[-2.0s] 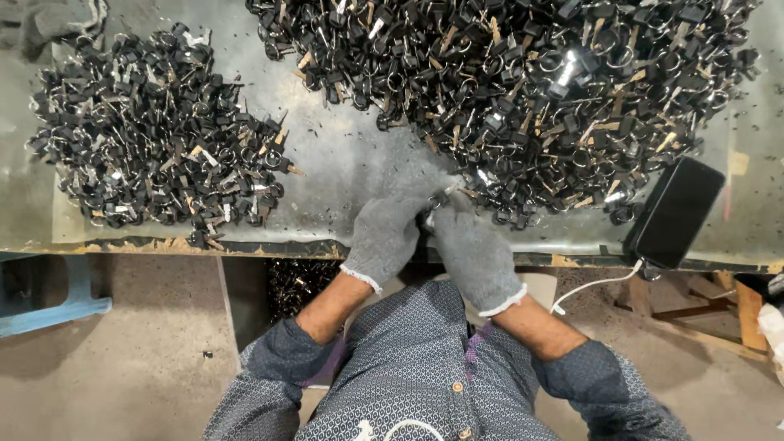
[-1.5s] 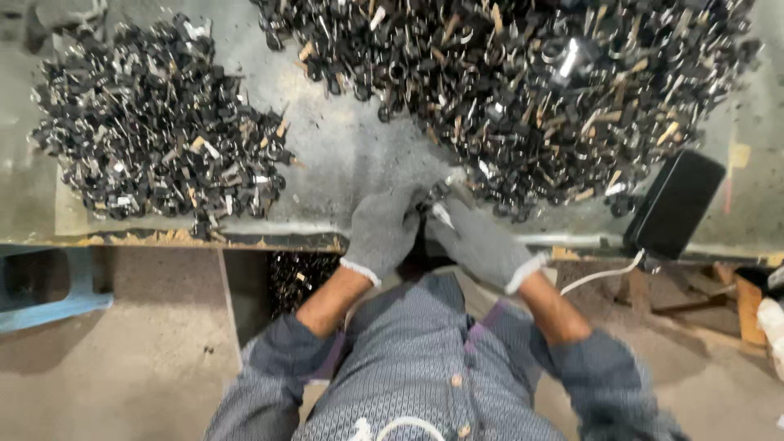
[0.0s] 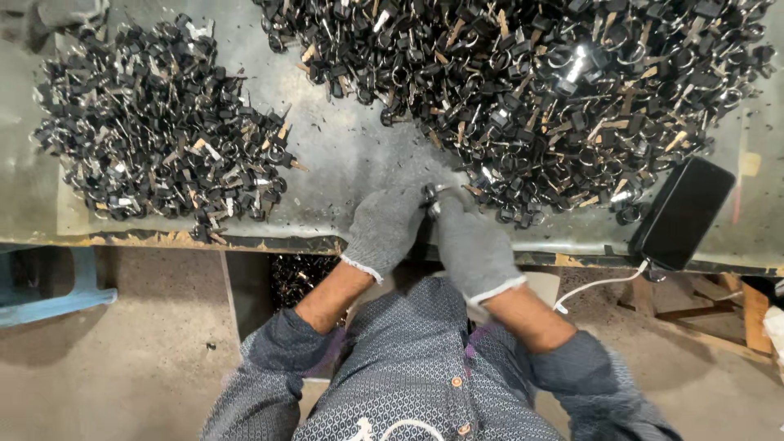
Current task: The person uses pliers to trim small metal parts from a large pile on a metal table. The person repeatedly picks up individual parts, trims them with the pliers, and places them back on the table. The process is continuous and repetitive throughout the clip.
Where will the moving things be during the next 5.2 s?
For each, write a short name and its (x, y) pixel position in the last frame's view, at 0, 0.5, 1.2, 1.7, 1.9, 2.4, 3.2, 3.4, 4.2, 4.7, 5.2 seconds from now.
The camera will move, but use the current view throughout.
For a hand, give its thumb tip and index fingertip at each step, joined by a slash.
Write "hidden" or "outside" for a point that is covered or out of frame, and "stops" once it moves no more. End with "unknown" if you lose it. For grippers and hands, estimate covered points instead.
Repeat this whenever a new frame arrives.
black-headed keys on ring: hidden hidden hidden hidden hidden (442, 178) (428, 185) (432, 184) (438, 181) (438, 185) (438, 188)
left hand: (419, 210)/(424, 191) (420, 211)/(423, 186) (420, 217)/(415, 198) (422, 217)/(416, 218) (399, 195)/(392, 207) (432, 177)/(434, 163) (420, 207)/(420, 194) (422, 200)/(422, 186) (414, 204)/(428, 184) (414, 212)/(409, 190) (416, 220)/(430, 199)
right hand: (453, 219)/(457, 203) (442, 219)/(453, 204) (448, 238)/(445, 203) (452, 217)/(467, 213) (440, 228)/(459, 222) (450, 234)/(461, 230) (446, 229)/(456, 213) (449, 223)/(453, 208) (448, 212)/(457, 202) (445, 228)/(456, 189) (460, 229)/(456, 193)

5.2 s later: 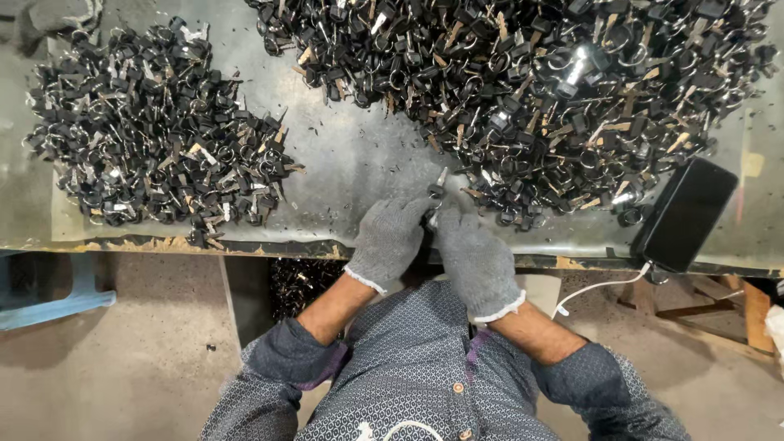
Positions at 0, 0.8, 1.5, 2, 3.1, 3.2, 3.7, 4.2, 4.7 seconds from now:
small metal trimming pliers: (434, 219) (438, 217) (435, 213) (437, 216) (453, 215) (450, 214) (434, 247) (451, 215) (444, 212)
black-headed keys on ring: (437, 190) (439, 191) (441, 190) (441, 191) (442, 205) (446, 203) (448, 217) (436, 205) (437, 202)
left hand: (415, 222)/(429, 201) (421, 221)/(432, 199) (420, 218)/(434, 198) (419, 218)/(433, 200) (425, 225)/(422, 224) (426, 221)/(424, 221) (458, 218)/(478, 201) (430, 214)/(432, 196) (425, 216)/(428, 204)
right hand: (460, 231)/(455, 194) (452, 233)/(468, 193) (447, 227)/(463, 212) (452, 227)/(463, 193) (441, 230)/(448, 216) (449, 224)/(478, 188) (439, 266)/(453, 251) (444, 235)/(462, 217) (452, 216)/(466, 210)

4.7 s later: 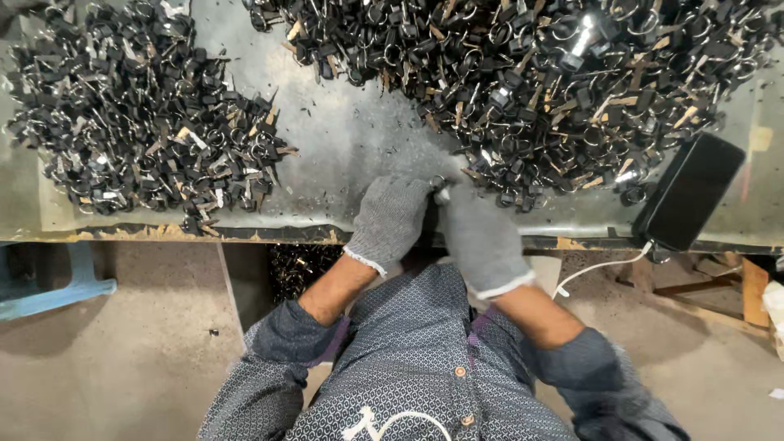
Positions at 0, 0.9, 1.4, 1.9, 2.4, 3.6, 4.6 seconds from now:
small metal trimming pliers: (443, 195) (445, 205) (445, 194) (440, 196) (445, 201) (461, 178) (433, 199)
black-headed keys on ring: (436, 184) (432, 178) (437, 186) (277, 103) stops
left hand: (424, 199)/(427, 186) (423, 201)/(421, 186) (425, 203)/(418, 206) (432, 122)/(418, 107) (426, 197)/(425, 160) (422, 199)/(426, 185) (413, 205)/(427, 187)
right hand: (451, 198)/(465, 191) (443, 226)/(446, 191) (456, 210)/(467, 185) (442, 209)/(455, 161) (433, 214)/(452, 202) (455, 201)/(475, 199) (449, 214)/(458, 210)

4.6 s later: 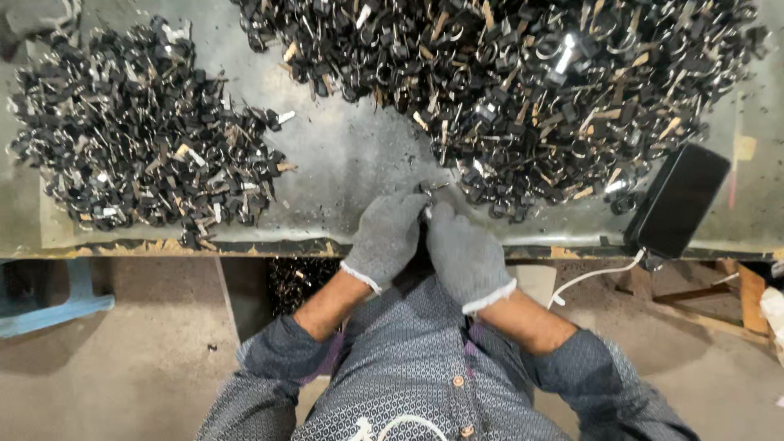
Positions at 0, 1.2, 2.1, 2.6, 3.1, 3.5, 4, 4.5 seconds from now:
small metal trimming pliers: (429, 211) (437, 214) (428, 199) (432, 203) (435, 205) (436, 205) (446, 191) (435, 205)
left hand: (409, 216)/(423, 199) (435, 192)/(442, 166) (408, 211)/(416, 193) (415, 209)/(421, 197) (416, 207)/(425, 183) (418, 207)/(426, 184) (413, 207)/(418, 178) (413, 206)/(412, 197)
right hand: (445, 225)/(454, 221) (439, 237)/(456, 226) (437, 220)/(446, 194) (447, 218)/(454, 199) (454, 215)/(466, 214) (450, 216)/(459, 196) (439, 214)/(451, 199) (447, 212)/(459, 209)

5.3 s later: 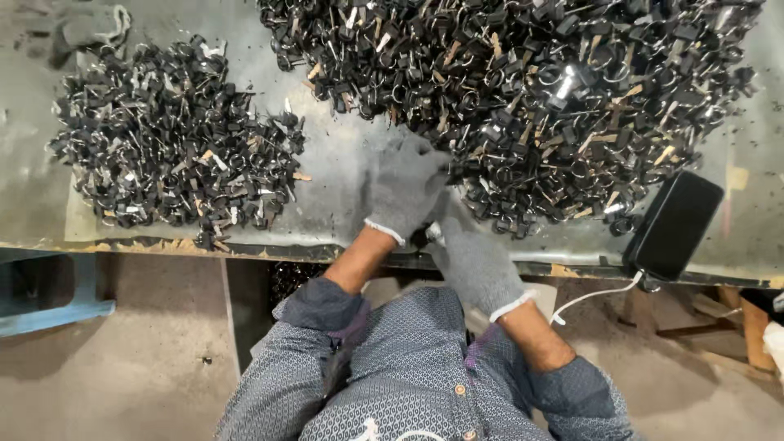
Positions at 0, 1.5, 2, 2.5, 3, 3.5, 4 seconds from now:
black-headed keys on ring: hidden (429, 210) (411, 198) (430, 204) (434, 208) (431, 209) (442, 204)
left hand: (444, 175)/(445, 165) (415, 227)/(417, 217) (435, 215)/(431, 210) (415, 223)/(421, 208) (420, 224)/(420, 217) (419, 220)/(418, 220) (416, 224)/(429, 211)
right hand: (436, 252)/(455, 227) (445, 240)/(459, 234) (448, 251)/(460, 242) (433, 242)/(449, 207) (452, 240)/(464, 220) (444, 229)/(456, 209) (447, 243)/(456, 235)

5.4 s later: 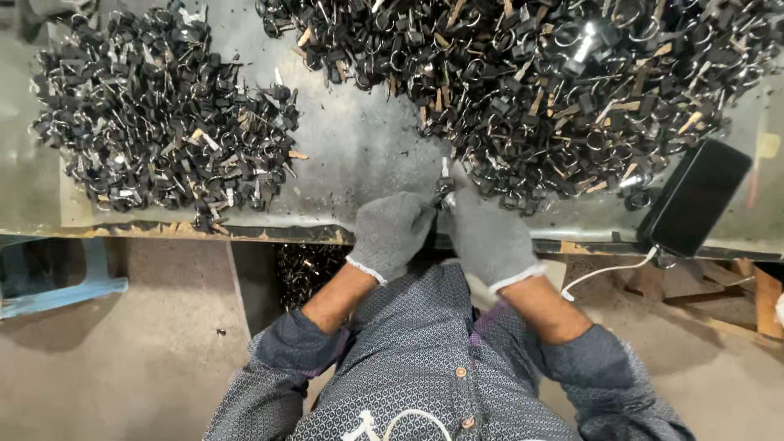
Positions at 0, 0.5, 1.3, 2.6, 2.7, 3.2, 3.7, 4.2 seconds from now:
small metal trimming pliers: (448, 200) (454, 205) (476, 192) (473, 208) (478, 207) (466, 221) (461, 213) (457, 208)
black-headed keys on ring: (445, 184) (239, 60) hidden hidden hidden hidden hidden hidden
black-headed keys on ring: hidden hidden hidden hidden hidden (450, 178) (435, 180) (434, 179)
smaller pile of black-headed keys: (157, 116) (134, 111) (141, 121) (121, 101) stops
left hand: (430, 210)/(423, 210) (268, 107)/(249, 78) (234, 118)/(133, 104) (378, 154)/(373, 154) (439, 189)/(431, 167) (447, 189)/(433, 189) (431, 196)/(418, 170) (432, 196)/(422, 168)
right hand: (461, 217)/(467, 168) (451, 221)/(468, 184) (470, 208)/(492, 200) (464, 217)/(481, 206) (468, 217)/(484, 202) (463, 237)/(473, 209) (456, 226)/(463, 179) (449, 220)/(464, 179)

